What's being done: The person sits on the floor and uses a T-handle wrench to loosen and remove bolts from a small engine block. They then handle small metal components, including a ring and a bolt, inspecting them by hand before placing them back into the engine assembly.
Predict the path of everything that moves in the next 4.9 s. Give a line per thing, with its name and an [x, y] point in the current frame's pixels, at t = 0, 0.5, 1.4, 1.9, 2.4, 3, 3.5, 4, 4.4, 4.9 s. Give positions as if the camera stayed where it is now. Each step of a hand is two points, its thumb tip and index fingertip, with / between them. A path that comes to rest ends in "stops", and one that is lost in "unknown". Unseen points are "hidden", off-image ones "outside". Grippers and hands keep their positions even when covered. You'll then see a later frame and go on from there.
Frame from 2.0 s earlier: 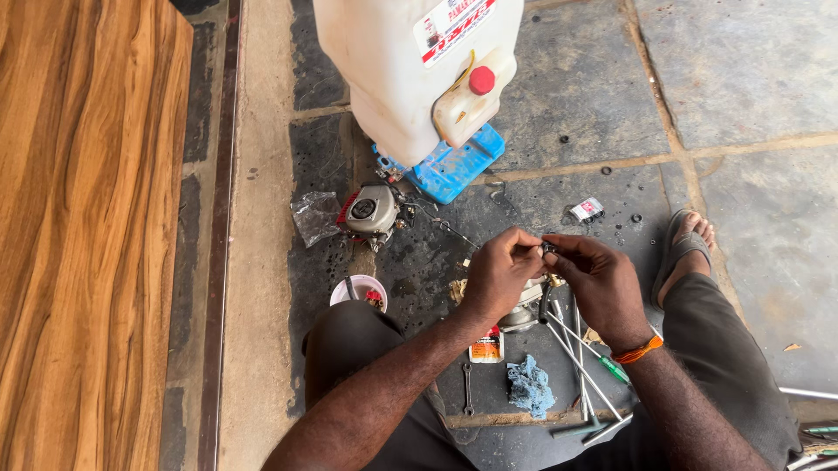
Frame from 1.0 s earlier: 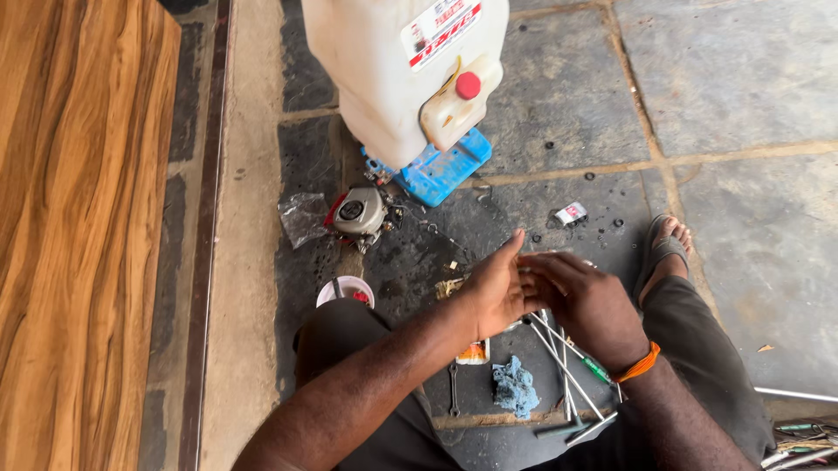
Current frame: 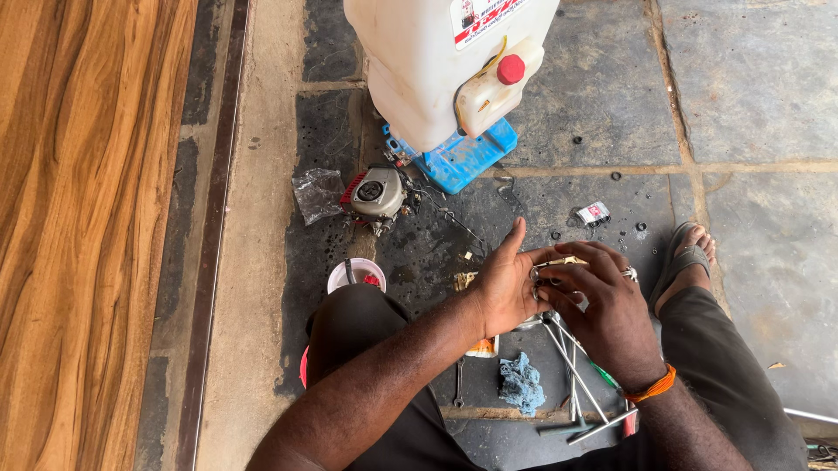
small metal rings and black seals: [536, 284] [571, 261] [565, 274] [581, 276] [581, 281] [569, 275] [567, 274] [551, 277] [539, 280] [539, 282]
left hand: [514, 218]/[574, 254] [557, 263]/[565, 261] [553, 271]/[558, 271] [570, 273]/[575, 271] [570, 278]/[572, 278] [559, 264]/[557, 267] [558, 261]/[554, 267] [563, 265]/[561, 270] [538, 261]/[566, 260] [552, 269]/[573, 263]
right hand: [544, 301]/[546, 273] [574, 280]/[583, 262] [570, 295]/[571, 273] [593, 294]/[589, 275] [599, 292]/[590, 282] [609, 276]/[600, 273] [618, 277]/[608, 273] [614, 278]/[604, 274] [593, 290]/[589, 272] [582, 295]/[582, 270]

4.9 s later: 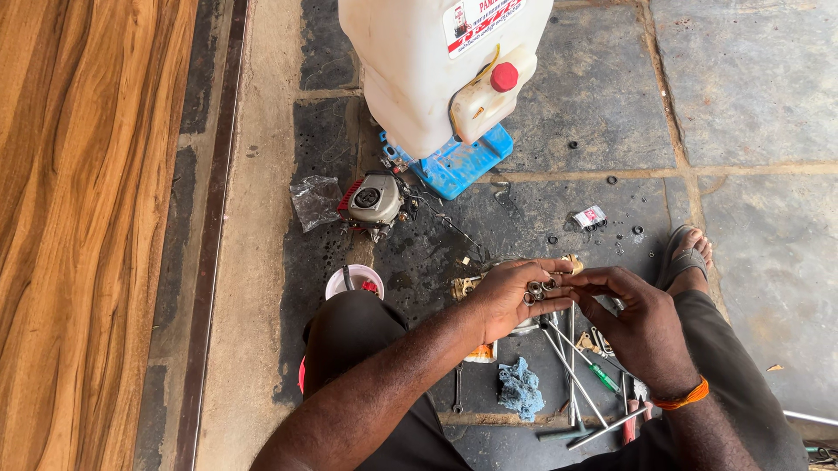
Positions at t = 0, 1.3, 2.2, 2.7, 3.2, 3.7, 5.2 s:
small metal rings and black seals: [536, 289] [540, 299] [558, 266] [570, 277] [570, 280] [580, 283] [560, 278]
left hand: [549, 276]/[569, 270] [564, 275]/[579, 274] [554, 268]/[571, 260] [563, 278]/[580, 269] [560, 284]/[578, 268] [570, 284]/[583, 273] [556, 272]/[571, 275]
right hand: [578, 302]/[578, 278] [571, 298]/[574, 263] [569, 305]/[567, 286] [594, 281]/[580, 277] [588, 283]/[577, 281] [581, 285]/[587, 281] [570, 297]/[568, 278]

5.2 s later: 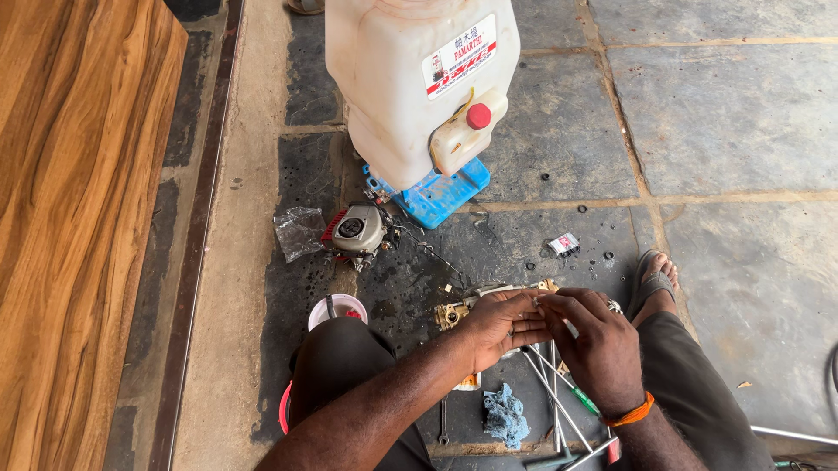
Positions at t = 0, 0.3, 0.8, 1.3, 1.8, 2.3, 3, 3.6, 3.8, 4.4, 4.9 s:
small metal rings and black seals: [537, 302] [534, 302] [541, 301] [548, 301] [534, 280] [537, 286] [543, 294] [538, 316] hidden hidden hidden
left hand: [534, 297]/[548, 300] [528, 295]/[545, 295] [528, 296]/[543, 297] [537, 292]/[557, 306] [524, 277]/[543, 291] [528, 279]/[543, 292] [529, 289]/[545, 298] [528, 312]/[536, 323] [512, 288]/[521, 291] [468, 244]/[483, 248] [476, 244]/[489, 252]
right hand: [547, 320]/[544, 301] [541, 326]/[536, 303] [535, 324]/[537, 306] [552, 317]/[556, 307] [518, 334]/[523, 311] [514, 338]/[514, 313] [550, 314]/[549, 298] [538, 330]/[551, 304] [525, 333]/[539, 302] [431, 409]/[440, 409] [444, 377]/[442, 364]

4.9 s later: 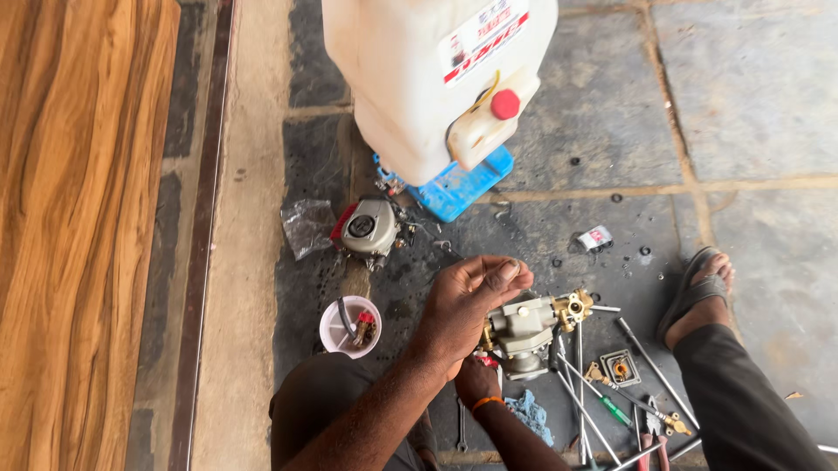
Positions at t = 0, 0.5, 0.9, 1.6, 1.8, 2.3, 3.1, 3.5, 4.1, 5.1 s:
small metal rings and black seals: hidden hidden hidden hidden hidden [580, 300] [587, 308] [593, 331] [600, 321] [593, 320]
left hand: [510, 266]/[522, 271] [500, 268]/[512, 269] [508, 265]/[521, 268] [536, 273]/[545, 277] [547, 273]/[556, 277] [574, 297]/[584, 302] [585, 321]/[582, 316] [594, 349]/[583, 327] [593, 335]/[589, 318] [599, 339]/[586, 317]
right hand: [461, 373]/[459, 359] [469, 377]/[471, 370] [453, 377]/[452, 349] [457, 404]/[450, 404] [538, 336]/[526, 345] [596, 310]/[581, 287] [600, 338]/[599, 305] [602, 354]/[600, 339] [605, 348]/[614, 329] [599, 344]/[614, 327]

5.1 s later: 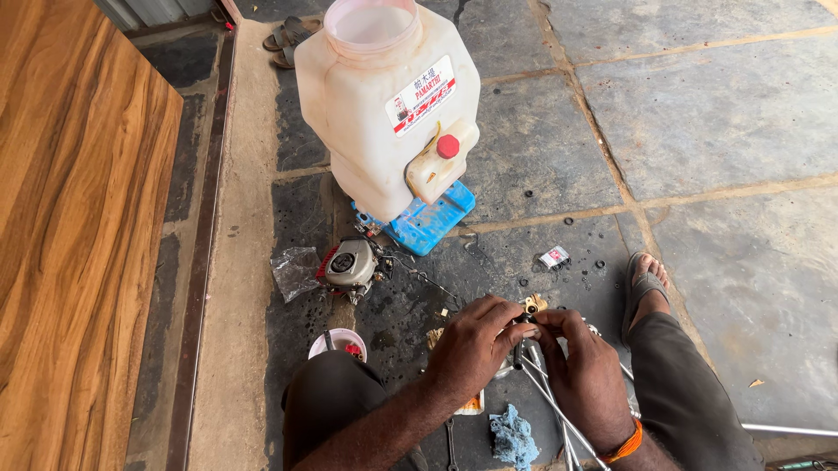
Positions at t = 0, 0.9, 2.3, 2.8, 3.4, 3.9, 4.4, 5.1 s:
small metal rings and black seals: [526, 318] [542, 330] [532, 330] [532, 331] [528, 328] [517, 323] hidden hidden
left hand: [532, 332]/[520, 316] [524, 320]/[545, 332] [525, 322]/[524, 323] [523, 324]/[528, 322] [519, 324]/[520, 328] [506, 318]/[510, 323] [444, 307]/[443, 315] [444, 337]/[442, 331]
right hand: [534, 338]/[544, 321] [540, 350]/[540, 317] [527, 348]/[536, 319] [523, 347]/[533, 323] [525, 341]/[534, 324] [521, 339]/[522, 316] [471, 334]/[473, 324] [446, 346]/[453, 337]

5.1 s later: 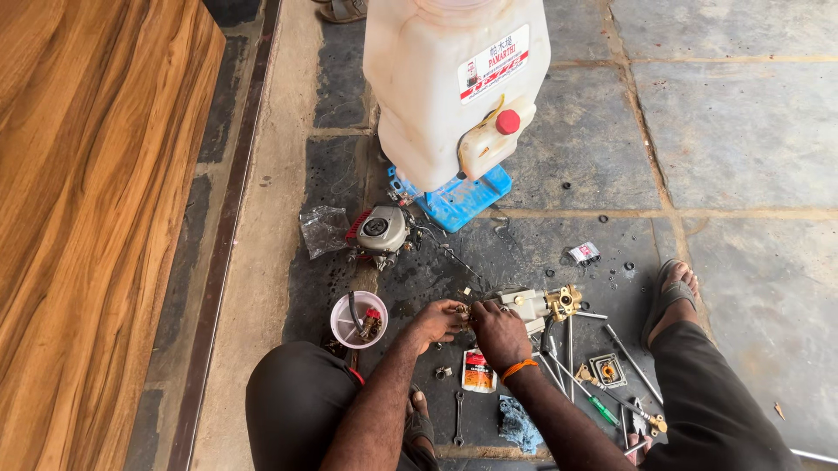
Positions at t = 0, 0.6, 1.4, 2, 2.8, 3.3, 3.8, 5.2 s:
left hand: [467, 314]/[463, 309] [468, 318]/[463, 302] [463, 317]/[463, 309] [463, 312]/[460, 308] [424, 329]/[418, 338] [426, 359]/[420, 351] [418, 334]/[418, 339] [552, 307]/[552, 302]
right hand: [471, 323]/[478, 315] [480, 313]/[479, 311] [480, 314]/[478, 314] [478, 316]/[481, 314] [528, 307]/[523, 302] [609, 345]/[622, 324] [601, 347]/[615, 321] [565, 322]/[572, 302]

